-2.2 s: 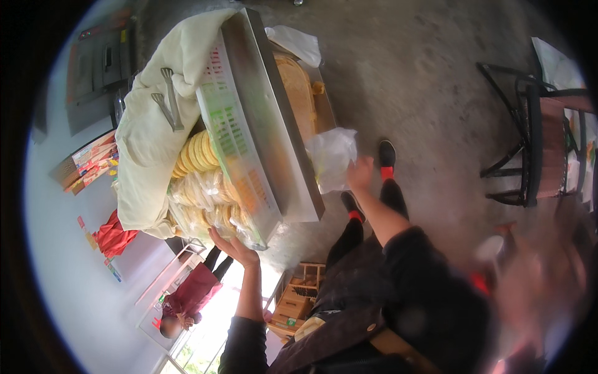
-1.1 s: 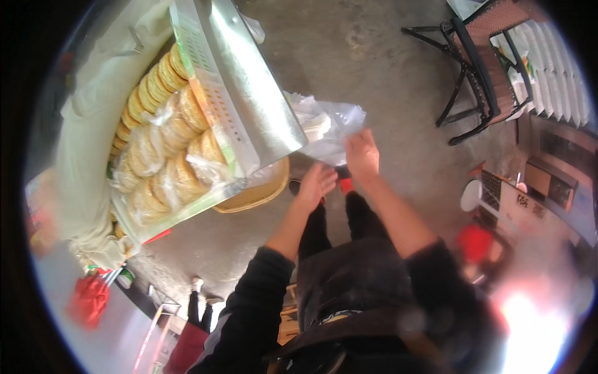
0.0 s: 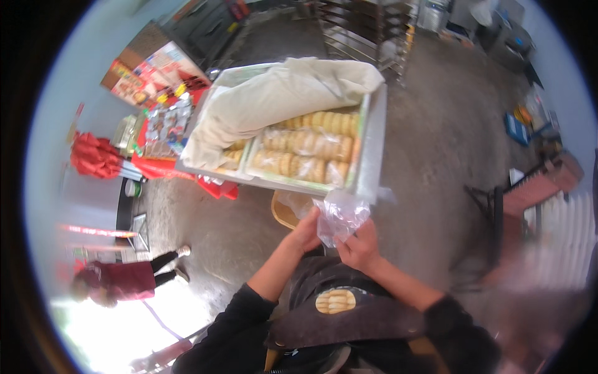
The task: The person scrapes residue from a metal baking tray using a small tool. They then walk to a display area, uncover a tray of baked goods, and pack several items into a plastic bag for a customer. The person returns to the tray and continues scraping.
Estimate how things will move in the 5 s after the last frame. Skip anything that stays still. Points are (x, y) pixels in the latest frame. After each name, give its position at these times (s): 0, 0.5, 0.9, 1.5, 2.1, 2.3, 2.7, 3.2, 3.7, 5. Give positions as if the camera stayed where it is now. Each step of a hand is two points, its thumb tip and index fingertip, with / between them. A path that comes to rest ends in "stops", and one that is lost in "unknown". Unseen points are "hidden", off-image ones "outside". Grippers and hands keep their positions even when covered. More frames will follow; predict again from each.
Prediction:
clear plastic bag: (341, 216) (275, 158) (270, 143) (255, 153) (267, 145) (275, 139) (287, 137) (267, 86) (276, 131) (285, 147)
metal tongs: (333, 86) (333, 86) (333, 86) (333, 86) (333, 86) (333, 86) (333, 86) (333, 86) (333, 86) (357, 106)
left hand: (316, 203)/(340, 203) (247, 137)/(257, 134) (256, 136)/(264, 132) (244, 123)/(251, 127) (248, 130)/(245, 129) (274, 138)/(277, 140) (248, 125)/(250, 125) (225, 108)/(222, 100) (255, 160)/(254, 153) (261, 170)/(257, 164)
right hand: (338, 235)/(339, 224) (286, 202)/(284, 196) (275, 138)/(291, 116) (272, 145)/(273, 146) (275, 134)/(274, 136) (275, 136)/(280, 142) (321, 145)/(332, 143) (306, 91)/(302, 78) (300, 140)/(301, 129) (379, 97)/(358, 99)

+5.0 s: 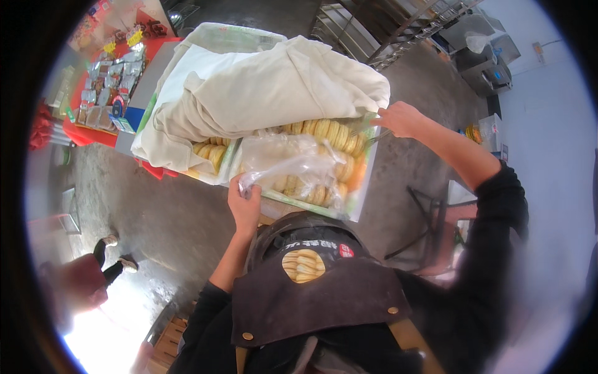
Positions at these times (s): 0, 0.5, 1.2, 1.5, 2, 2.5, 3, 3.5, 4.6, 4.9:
clear plastic bag: (288, 161) (288, 162) (290, 163) (290, 164) (292, 159) (295, 162) (298, 160) (301, 162) (316, 173) (286, 167)
metal tongs: (373, 130) (370, 132) (369, 133) (369, 134) (369, 134) (358, 126) (348, 122) hidden (338, 180) (332, 167)
stack of round golden flatbreads: hidden hidden hidden hidden hidden hidden hidden hidden (311, 178) (296, 166)
left hand: (255, 186)/(248, 176) (257, 193)/(248, 184) (259, 196)/(251, 186) (259, 195)/(251, 185) (264, 194)/(255, 183) (264, 194)/(255, 185) (265, 187)/(256, 178) (269, 181)/(263, 172) (285, 153)/(284, 162) (254, 149)/(262, 156)
right hand: (396, 128)/(373, 121) (388, 125)/(367, 121) (384, 133)/(362, 123) (381, 133)/(363, 123) (383, 134)/(367, 122) (377, 136)/(369, 132) (360, 131)/(361, 131) (359, 118)/(352, 115) (350, 194)/(348, 190) (346, 184)/(347, 168)

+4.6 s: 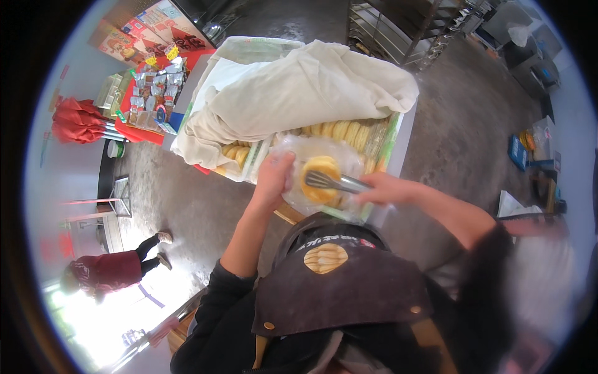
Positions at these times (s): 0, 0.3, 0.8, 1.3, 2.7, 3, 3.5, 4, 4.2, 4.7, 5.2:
clear plastic bag: (320, 174) (288, 168) (296, 163) (296, 163) (279, 167) (270, 167) (282, 163) (262, 167) (273, 164) (291, 163) (290, 165)
metal tongs: (338, 182) (335, 169) (378, 123) (378, 119) (316, 163) (383, 143) (361, 148) stops
stack of round golden flatbreads: (320, 180) (297, 167) (297, 160) (298, 160) (266, 173) (258, 171) (271, 164) (253, 165) (264, 162) hidden hidden
stack of round golden flatbreads: hidden hidden hidden hidden (295, 160) (284, 161) (288, 162) (275, 166) (287, 165) hidden hidden
left hand: (289, 155)/(289, 163) (259, 151)/(265, 157) (269, 157)/(278, 154) (266, 165)/(274, 161) (238, 168)/(252, 172) (228, 160)/(241, 165) (245, 169)/(259, 158) (217, 175)/(224, 155) (247, 161)/(250, 144) (298, 142)/(303, 148) (292, 138)/(301, 145)
right hand: (359, 197)/(361, 193) (357, 187)/(364, 171) (403, 128)/(390, 111) (392, 120)/(381, 108) (335, 175)/(345, 172) (390, 159)/(398, 153) (334, 153)/(342, 136) (300, 150)/(304, 154) (299, 156)/(307, 158) (284, 140)/(287, 131) (299, 177)/(303, 176)

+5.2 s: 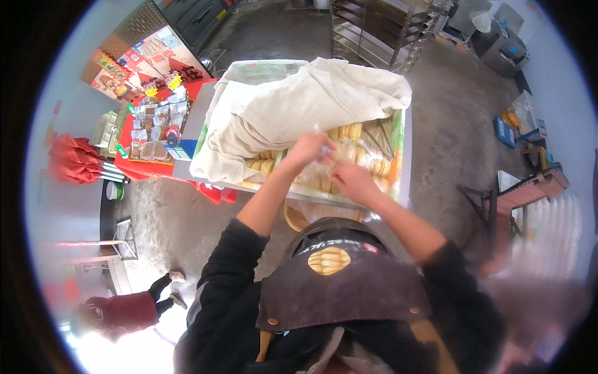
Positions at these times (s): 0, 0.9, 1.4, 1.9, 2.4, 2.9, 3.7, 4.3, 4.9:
clear plastic bag: (322, 164) (325, 163) (322, 168) (315, 165) (308, 178) (257, 229) (162, 289) (137, 297) (134, 306)
stack of round golden flatbreads: hidden (317, 169) (316, 173) (310, 169) (288, 197) (254, 240) (163, 293) (136, 301) (131, 304)
stack of round golden flatbreads: hidden (337, 166) (335, 171) (328, 169) (305, 195) (269, 234) (166, 283) (141, 294) (139, 311)
left hand: (322, 139)/(329, 145) (303, 148)/(306, 148) (308, 156)/(305, 149) (285, 148)/(283, 149) (275, 135)/(281, 125) (215, 207)/(234, 178) (136, 283)/(143, 272) (117, 301)/(118, 298) (120, 307)/(120, 303)
right hand: (333, 172)/(336, 172) (320, 133)/(319, 132) (314, 139)/(320, 135) (321, 124)/(321, 126) (301, 156)/(297, 149) (250, 203)/(233, 183) (202, 231)/(200, 227) (250, 189)/(248, 190) (277, 227)/(279, 228)

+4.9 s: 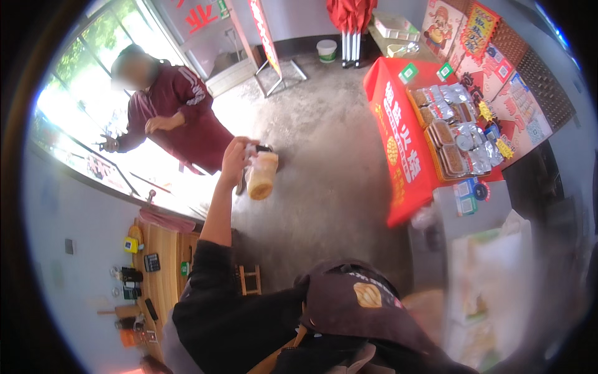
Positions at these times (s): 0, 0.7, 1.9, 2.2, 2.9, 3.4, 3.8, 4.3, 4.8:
clear plastic bag: (262, 174) (250, 166) (315, 197) (330, 199) (414, 180) (397, 149) (348, 155) (341, 182) (345, 197)
beige cloth cover: (495, 280) (495, 280) (495, 280) (495, 280) (495, 280) (495, 280) (488, 311) (479, 325) (470, 318)
white padded cloth: (508, 251) (508, 251) (508, 251) (508, 251) (508, 251) (508, 251) (502, 267) (490, 276) (490, 289)
stack of round golden flatbreads: (263, 168) (247, 166) (304, 219) (318, 223) (408, 195) (393, 155) (343, 160) (341, 191) (344, 206)
stack of round golden flatbreads: (260, 187) (255, 175) (334, 194) (348, 200) (418, 176) (404, 147) (353, 150) (343, 176) (348, 190)
left hand: (246, 145)/(252, 142) (229, 134)/(235, 132) (273, 86)/(299, 92) (338, 92)/(344, 96) (441, 113)/(444, 112) (386, 118)/(388, 117) (337, 115)/(336, 122) (339, 146)/(333, 152) (345, 162)/(339, 162)
right hand: (402, 305)/(401, 306) (399, 275)/(399, 276) (337, 197)/(326, 177) (335, 209)/(334, 185) (422, 180)/(407, 172) (496, 265)/(505, 261) (497, 289)/(506, 296) (486, 331)/(489, 342) (492, 349)/(493, 351)

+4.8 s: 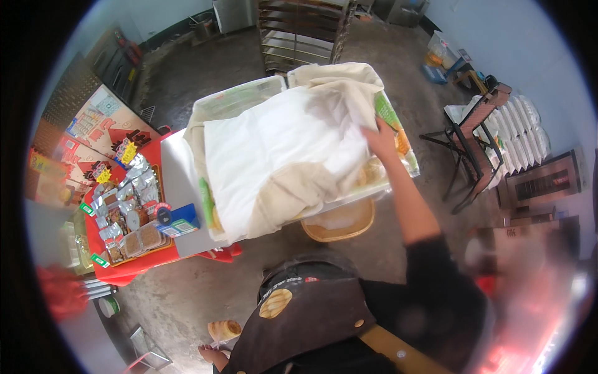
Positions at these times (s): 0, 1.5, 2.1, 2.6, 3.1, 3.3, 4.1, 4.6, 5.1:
clear plastic bag: (223, 331) (250, 319) (248, 313) (244, 317) (266, 330) (263, 326) (239, 323) stops
metal tongs: hidden (391, 111) (441, 172) (374, 104) (374, 113) (374, 113) hidden hidden hidden
beige cloth cover: (322, 154) (345, 114) (336, 81) (336, 81) (336, 81) (336, 81) (261, 160) (279, 151) (233, 197)
white padded cloth: (280, 145) (285, 153) (298, 155) (298, 155) (298, 155) (298, 155) (324, 125) (319, 114) (299, 149)
stack of round golden flatbreads: (231, 329) (257, 316) (256, 312) (252, 315) (274, 328) (271, 323) (247, 322) stops
stack of round golden flatbreads: (216, 330) (242, 318) (241, 311) (236, 315) (258, 329) (256, 326) (233, 322) stops
left hand: (194, 344)/(197, 342) (220, 340)/(223, 336) (218, 332)/(220, 328) (219, 342)/(220, 340) (236, 349)/(239, 345) (238, 347)/(240, 344) (222, 338)/(227, 334) stops
right hand: (363, 129)/(367, 119) (384, 119)/(394, 108) (426, 183)/(427, 188) (373, 112)/(382, 111) (325, 179)/(319, 159) (271, 235)/(250, 216) (258, 172)/(252, 157) (246, 150)/(256, 146) (236, 239)/(227, 227)

